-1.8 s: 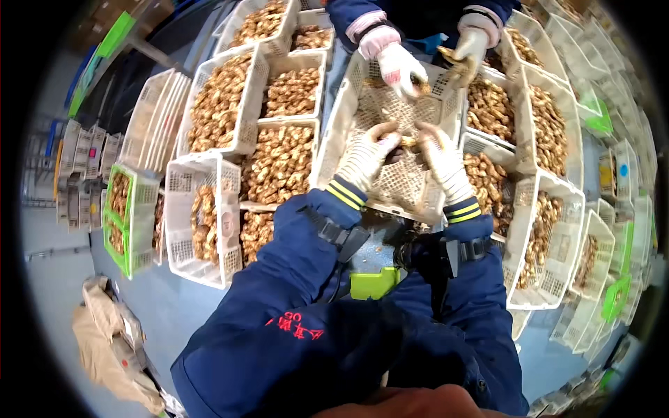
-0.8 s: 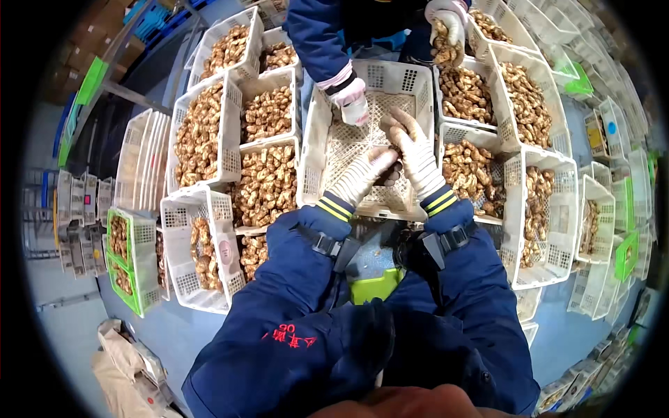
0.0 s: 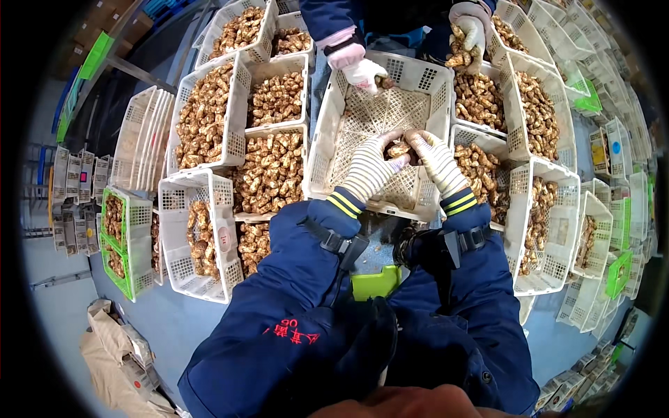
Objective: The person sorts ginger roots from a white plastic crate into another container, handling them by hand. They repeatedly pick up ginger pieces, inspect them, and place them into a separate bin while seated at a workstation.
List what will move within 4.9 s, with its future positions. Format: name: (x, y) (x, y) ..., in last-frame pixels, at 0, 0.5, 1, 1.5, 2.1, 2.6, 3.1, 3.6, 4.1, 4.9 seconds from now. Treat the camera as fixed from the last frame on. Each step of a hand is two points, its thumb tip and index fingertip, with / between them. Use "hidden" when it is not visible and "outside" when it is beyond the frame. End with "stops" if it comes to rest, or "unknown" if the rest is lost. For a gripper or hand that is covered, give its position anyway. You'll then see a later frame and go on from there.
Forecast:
white perforated plastic crate: (380, 136) (380, 136) (380, 136) (380, 136) (392, 130) (373, 134) (368, 129) stops
long tan ginger-like piece: (398, 149) (401, 149) (488, 138) (467, 125) (535, 152) (531, 149) hidden hidden hidden hidden
left hand: (406, 157)/(399, 138) (405, 157)/(398, 136) (399, 151)/(387, 128) (395, 149)/(388, 132) (377, 147)/(369, 136) (333, 153)/(328, 148) (341, 170)/(335, 165) (346, 171)/(339, 164) (348, 174)/(343, 168) (356, 176)/(349, 170)
right hand: (412, 133)/(405, 135) (413, 135)/(405, 142) (514, 123)/(502, 118) (467, 121)/(462, 116) (536, 148)/(539, 146) (531, 148)/(534, 145) (517, 153)/(513, 146) (516, 149)/(516, 147) (512, 153)/(513, 148) (508, 153)/(509, 148)

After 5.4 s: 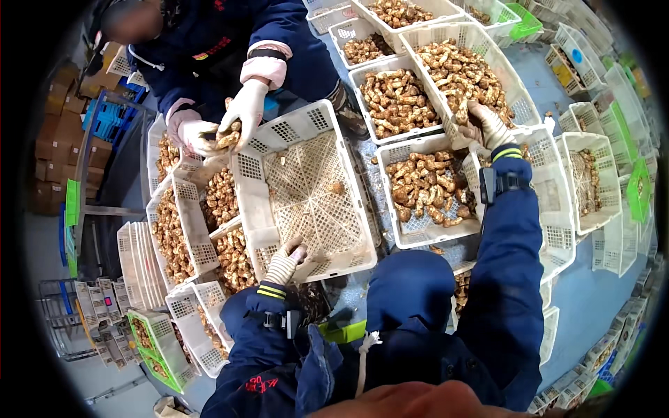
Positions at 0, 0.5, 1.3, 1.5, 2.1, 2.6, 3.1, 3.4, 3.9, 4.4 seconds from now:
long tan ginger-like piece: (461, 113) (440, 168) (287, 246) (276, 245) (276, 248) (279, 244) (285, 233) (280, 237) (287, 241) (284, 242)
left hand: (302, 248)/(301, 240) (328, 272)/(327, 252) (279, 259)/(285, 239) (276, 258)/(267, 236) (276, 254)/(268, 232) (281, 254)/(268, 230) (279, 248)/(273, 229) (261, 246)/(267, 230) (272, 247)/(265, 228) (271, 249)/(260, 228)
right hand: (471, 103)/(463, 101) (452, 159)/(426, 140) (282, 251)/(277, 229) (285, 245)/(282, 229) (289, 251)/(294, 243) (293, 246)/(298, 241) (294, 239)/(297, 235) (292, 250)/(289, 232) (298, 233)/(297, 226) (293, 246)/(291, 230)

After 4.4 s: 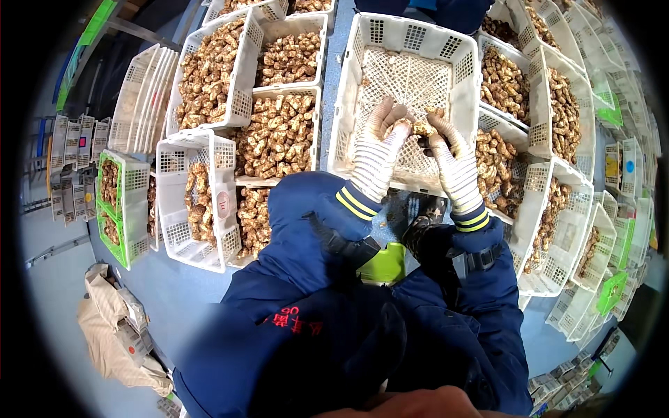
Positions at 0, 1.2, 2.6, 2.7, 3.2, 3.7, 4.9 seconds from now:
long tan ginger-like piece: (420, 127) (547, 124) hidden hidden hidden hidden hidden
short brown ginger-like piece: (436, 111) (436, 111) (411, 87) (403, 83) (401, 99) (416, 100) (405, 101)
left hand: (407, 126)/(390, 99) (388, 122)/(381, 104) (365, 83)/(364, 77) (374, 85)/(372, 78) (403, 104)/(402, 89) (381, 86)/(379, 75) (414, 111)/(402, 90)
right hand: (434, 136)/(429, 120) (538, 126)/(533, 118) (410, 98)/(413, 81) (403, 95)/(409, 73) (407, 114)/(412, 90) (420, 110)/(420, 86) (425, 99)/(413, 91)

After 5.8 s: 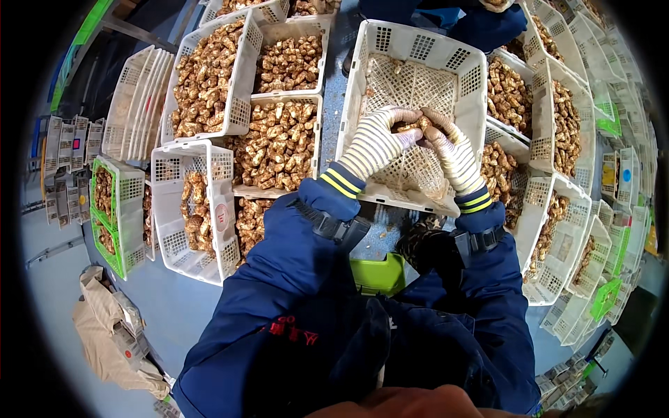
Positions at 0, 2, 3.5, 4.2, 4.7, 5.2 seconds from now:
left hand: (418, 133)/(415, 120) (419, 137)/(418, 89) (398, 118)/(396, 85) (409, 116)/(412, 116) (416, 126)/(413, 116) (412, 120)/(409, 117)

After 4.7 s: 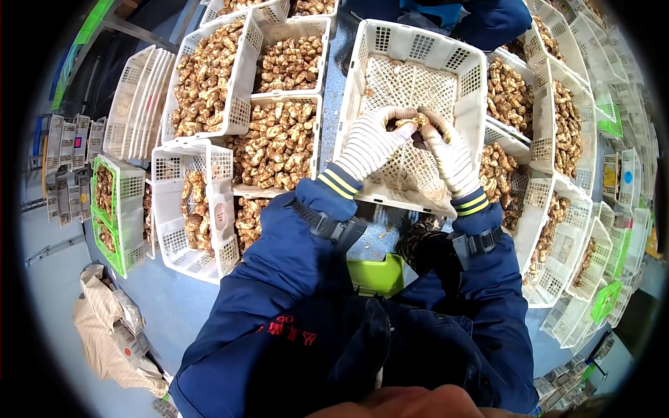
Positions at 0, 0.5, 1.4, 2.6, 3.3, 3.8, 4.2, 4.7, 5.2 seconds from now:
white perforated plastic crate: (411, 116) (411, 116) (411, 116) (411, 116) (413, 134) (396, 140) (376, 140) (379, 137) (412, 142)
short brown ginger-like piece: (412, 121) (419, 119) (414, 115) (480, 182) (518, 217) (555, 234) (537, 209) (562, 242) (484, 307)
left hand: (413, 126)/(410, 116) (410, 120)/(407, 117) (409, 122)/(404, 107) (406, 169)/(407, 141) (389, 216)/(394, 208) (379, 221)/(378, 177) (308, 184)/(337, 156) (321, 175)/(341, 149) (389, 202)/(405, 182)
right hand: (427, 126)/(420, 112) (428, 125)/(424, 108) (433, 122)/(425, 111) (498, 183)/(478, 178) (532, 216)/(509, 198) (565, 249)/(549, 222) (548, 223)/(539, 206) (567, 253)/(554, 238) (491, 309)/(483, 298)

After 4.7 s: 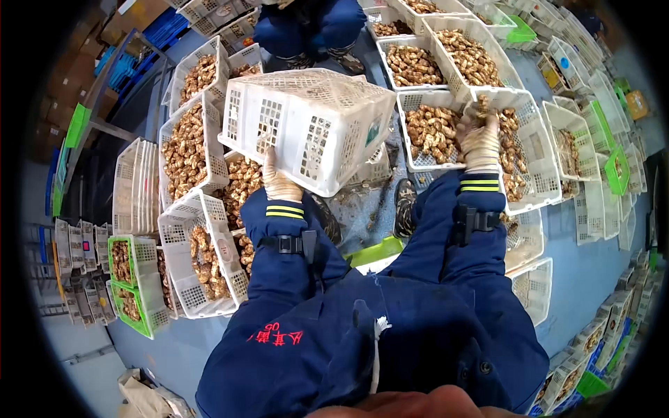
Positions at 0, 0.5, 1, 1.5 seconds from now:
white perforated plastic crate: (307, 127) (324, 114) (437, 120) (578, 268)
short brown ginger-like piece: (482, 107) (492, 233) hidden hidden
left hand: (268, 150)/(280, 138) (311, 141)/(319, 129) (456, 195)/(455, 162) (540, 327)/(547, 298)
right hand: (492, 110)/(474, 111) (498, 229)/(486, 227) (480, 213)/(516, 201) (562, 304)/(569, 306)

